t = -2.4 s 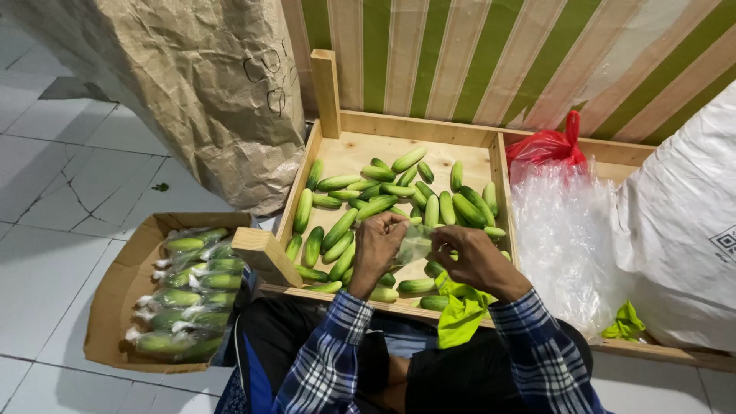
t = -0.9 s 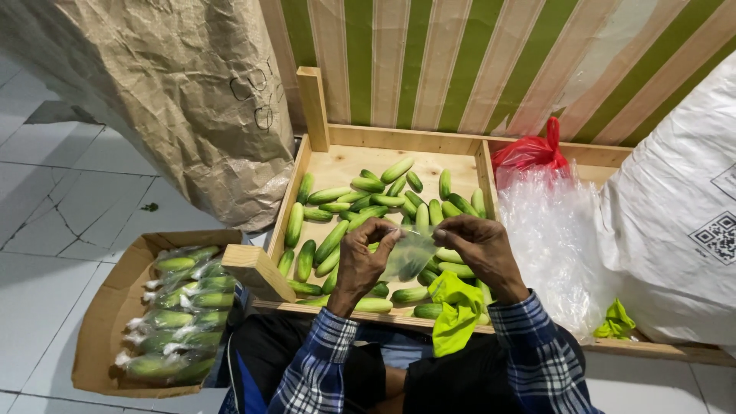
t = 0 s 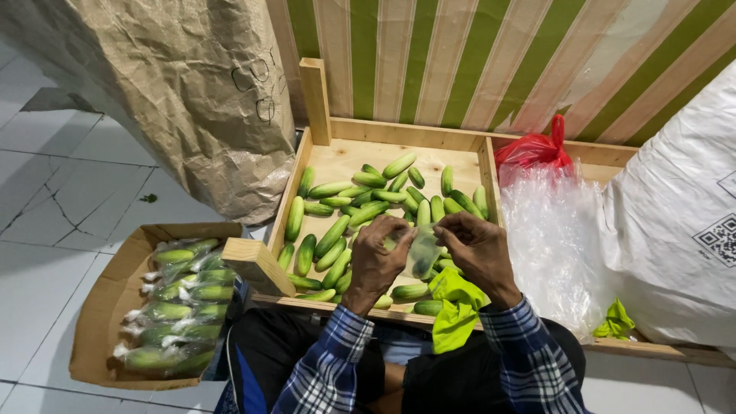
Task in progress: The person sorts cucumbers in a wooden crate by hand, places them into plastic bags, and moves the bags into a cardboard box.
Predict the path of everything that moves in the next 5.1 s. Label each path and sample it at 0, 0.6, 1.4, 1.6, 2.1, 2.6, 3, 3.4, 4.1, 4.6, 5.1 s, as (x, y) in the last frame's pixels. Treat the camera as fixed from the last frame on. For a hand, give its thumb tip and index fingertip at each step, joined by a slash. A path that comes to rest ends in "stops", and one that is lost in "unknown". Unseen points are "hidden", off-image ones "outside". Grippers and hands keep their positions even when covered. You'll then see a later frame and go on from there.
cucumber in a clear plastic bag: (421, 253) (419, 248) (422, 247) (422, 250) (425, 255) (415, 261) (416, 255) (418, 266) (418, 278) (414, 273) (412, 270)
left hand: (418, 232)/(411, 230) (421, 230)/(415, 232) (433, 244)/(430, 223) (416, 245)/(426, 220) (436, 240)/(433, 228) (437, 236)/(427, 229) (438, 234)/(422, 237) (436, 242)/(427, 232) (443, 251)/(446, 244) (429, 241)/(434, 243) (436, 239)/(441, 246)
right hand: (432, 230)/(433, 227) (428, 228)/(429, 227) (435, 226)/(444, 211) (434, 224)/(443, 215) (438, 228)/(443, 224) (438, 238)/(432, 228) (432, 228)/(431, 226) (429, 230)/(424, 229) (439, 235)/(438, 234) (429, 252)/(425, 228) (432, 247)/(435, 228)

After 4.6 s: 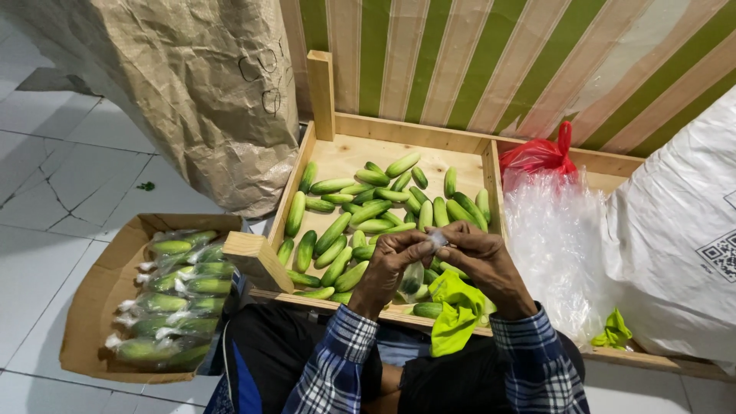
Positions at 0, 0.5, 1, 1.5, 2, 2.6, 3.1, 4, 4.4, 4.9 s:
cucumber in a clear plastic bag: (414, 274) (412, 270) (414, 269) (416, 269) (418, 274) (414, 277) (417, 265) (411, 275) (401, 275) (402, 288)
left hand: (431, 242)/(435, 244) (439, 240)/(443, 247) (428, 233)/(434, 241) (433, 239)/(434, 249) (452, 247)/(445, 255) (442, 246)/(441, 253) (448, 241)/(449, 240) (407, 255)/(413, 265) (408, 260)/(405, 265) (399, 267)/(398, 271)
right hand: (431, 253)/(428, 229) (434, 249)/(438, 229) (435, 245)/(430, 230) (438, 249)/(435, 230) (439, 256)/(440, 234) (438, 251)/(439, 236) (447, 236)/(447, 226) (418, 269)/(419, 260) (410, 283)/(409, 275) (402, 286)/(401, 277)

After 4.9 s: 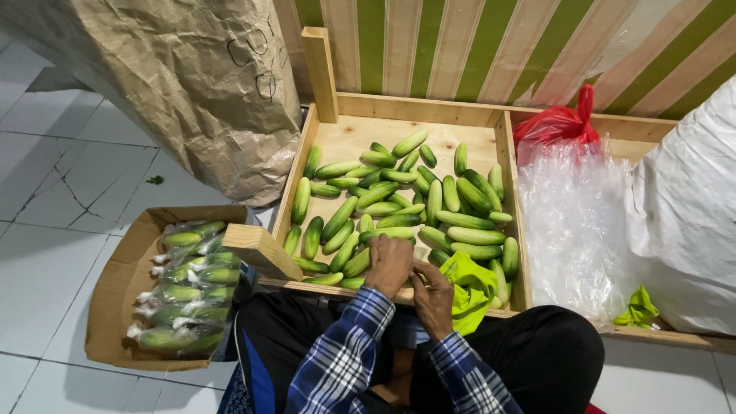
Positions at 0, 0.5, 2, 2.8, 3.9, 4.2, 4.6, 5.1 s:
cucumber in a clear plastic bag: (411, 274) (403, 272) (406, 275) (411, 270) (424, 266) stops
left hand: (406, 252)/(406, 256) (394, 261)/(401, 248) (398, 255)/(395, 252) (404, 246)/(401, 242) (421, 246)/(423, 237) (427, 246)/(432, 236) (425, 245)/(430, 235) (417, 240)/(416, 237)
right hand: (409, 272)/(408, 263) (407, 267)/(401, 255) (403, 255)/(399, 247) (409, 248)/(407, 238) (428, 243)/(427, 239) (428, 241)/(429, 240) (432, 244)/(431, 243) (428, 245)/(422, 243)

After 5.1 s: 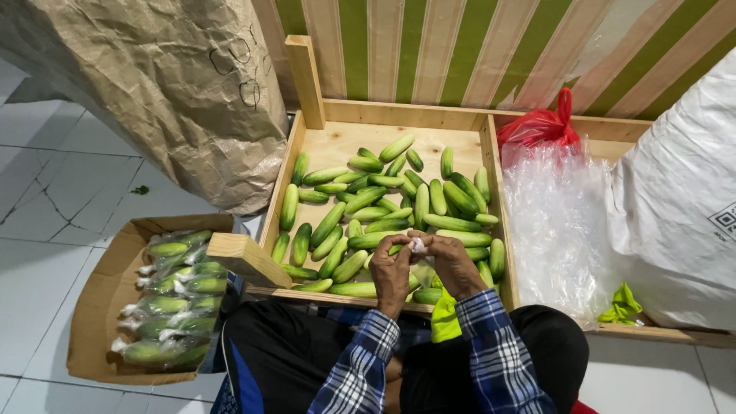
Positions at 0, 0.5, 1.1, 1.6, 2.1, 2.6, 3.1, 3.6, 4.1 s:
cucumber in a clear plastic bag: (421, 270) (417, 270) (416, 272) (414, 270) (416, 268) (419, 261) (411, 262) (367, 260) (224, 295)
left hand: (409, 245)/(408, 242) (408, 237)/(412, 235) (395, 235)/(400, 239) (392, 234)/(399, 240) (415, 241)/(409, 234) (409, 233)/(410, 230) (387, 232)/(390, 228) (312, 255)/(322, 232) (164, 291)/(170, 276)
right hand: (420, 250)/(414, 247) (411, 246)/(409, 240) (409, 250)/(421, 237) (409, 251)/(420, 237) (415, 252)/(420, 237) (430, 239)/(413, 240) (424, 253)/(415, 246) (400, 238)/(388, 233) (262, 281)/(260, 280)

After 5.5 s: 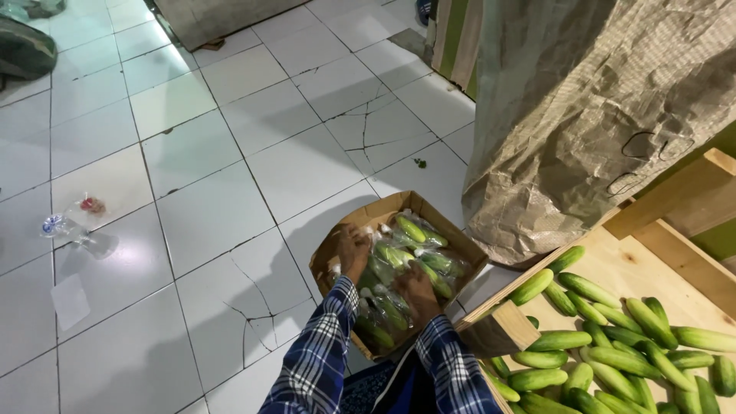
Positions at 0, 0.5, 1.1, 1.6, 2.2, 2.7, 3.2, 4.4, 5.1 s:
cucumber in a clear plastic bag: (390, 258) (402, 264) (402, 267) (387, 263) stops
left hand: (350, 225)/(351, 225) (393, 271)/(390, 253) (388, 278)/(389, 249) (401, 301)/(406, 287) (517, 406)/(521, 398) outside outside (647, 410)/(659, 411) (649, 391)/(676, 378)
right hand: (397, 278)/(406, 261) (396, 282)/(398, 270) (404, 296)/(410, 274) (418, 330)/(420, 306) (515, 412)/(514, 390) outside outside outside (669, 399)/(678, 388)

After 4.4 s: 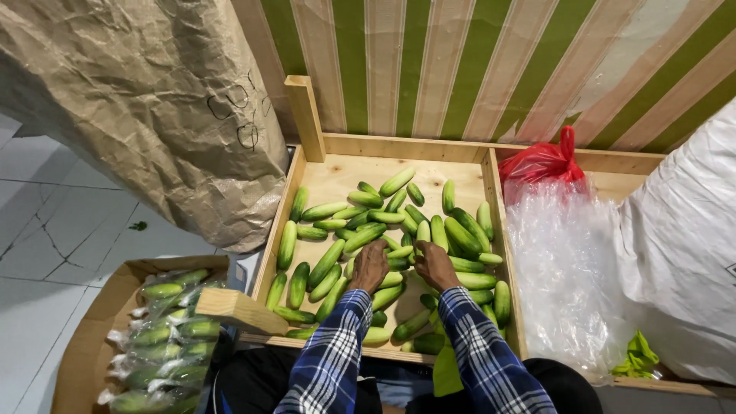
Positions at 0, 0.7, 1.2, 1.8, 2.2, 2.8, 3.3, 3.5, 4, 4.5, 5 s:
pale green cucumber: (388, 216) (388, 216) hidden hidden hidden (408, 273) (413, 290) (414, 298) (418, 320) (406, 315) (394, 314)
left hand: (382, 255)/(389, 249) (385, 241)/(387, 221) (385, 238)/(388, 211) (385, 246)/(388, 221) (385, 252)/(389, 242) (404, 277)/(403, 262) (407, 299)/(402, 281) (405, 304)/(401, 286) (413, 329)/(414, 312) (403, 327)/(403, 303) (388, 320)/(392, 298)
right hand: (416, 261)/(414, 243) (399, 234)/(399, 224) (401, 229)/(395, 209) (394, 235)/(396, 232) (400, 247)/(405, 248) (420, 280)/(417, 267) (424, 290)/(423, 280) (429, 296)/(425, 284) (428, 308)/(423, 297) (456, 377)/(459, 315) (454, 337)/(453, 313)

